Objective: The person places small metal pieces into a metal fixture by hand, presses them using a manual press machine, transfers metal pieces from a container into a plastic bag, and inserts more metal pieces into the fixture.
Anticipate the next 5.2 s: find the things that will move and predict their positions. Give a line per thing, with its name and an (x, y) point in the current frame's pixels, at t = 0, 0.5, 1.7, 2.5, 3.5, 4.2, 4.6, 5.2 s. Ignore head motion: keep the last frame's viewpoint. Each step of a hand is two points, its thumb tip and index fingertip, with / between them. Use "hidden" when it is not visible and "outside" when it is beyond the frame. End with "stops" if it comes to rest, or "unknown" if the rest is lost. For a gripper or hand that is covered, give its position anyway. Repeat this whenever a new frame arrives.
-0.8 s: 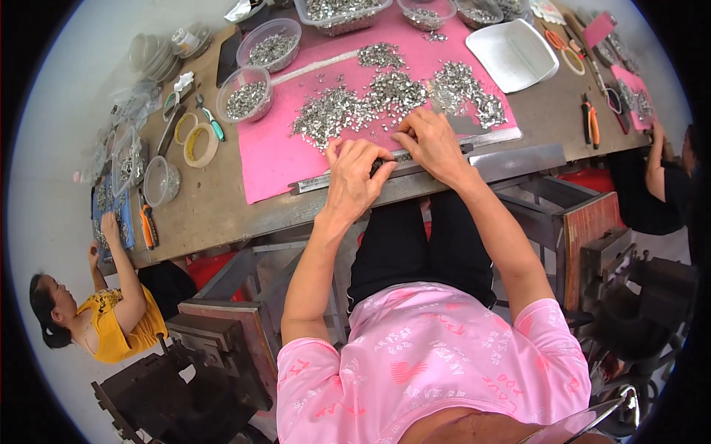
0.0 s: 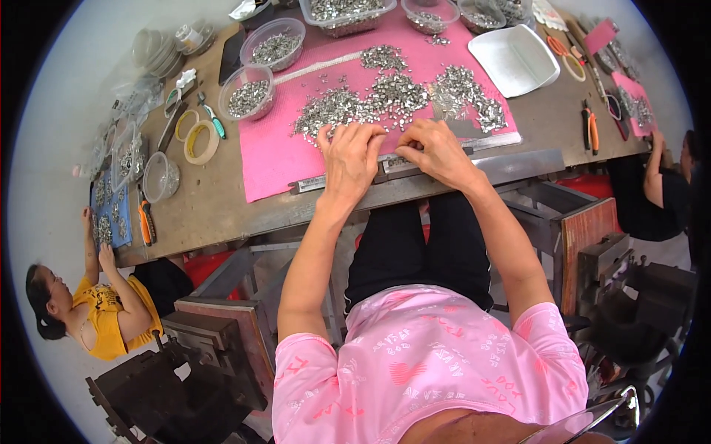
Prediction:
left hand: (382, 139)/(379, 134) (383, 134)/(382, 128) (391, 166)/(386, 157) (392, 163)/(388, 157) (395, 164)/(390, 156) (406, 145)/(404, 119) (387, 145)/(388, 138) (391, 140)/(390, 136)
right hand: (402, 148)/(405, 145) (399, 142)/(401, 137) (408, 155)/(409, 153) (412, 158)/(412, 152) (416, 153)/(416, 151) (418, 130)/(419, 125) (418, 132)/(421, 128) (423, 134)/(424, 130)

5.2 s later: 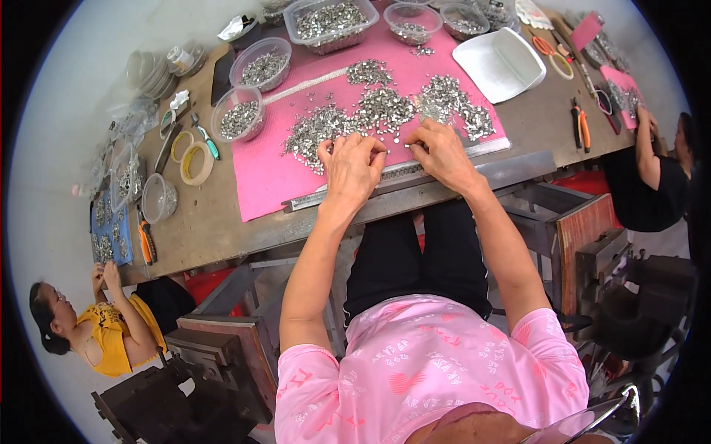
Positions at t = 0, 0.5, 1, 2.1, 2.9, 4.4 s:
small silver metal piece: (388, 151) (404, 166) hidden hidden hidden hidden
small silver metal piece: (397, 140) (397, 140) (397, 140) (395, 136) (420, 164) (427, 161)
left hand: (380, 154)/(380, 150) (394, 167)/(393, 162) (383, 157)/(382, 151) (387, 150)/(385, 146) (407, 168)/(406, 162) (416, 167)/(416, 160)
right hand: (412, 146)/(413, 142) (418, 162)/(419, 157) (411, 152)/(410, 148) (402, 136)/(403, 132) (427, 164)/(428, 162) (434, 164)/(435, 160)

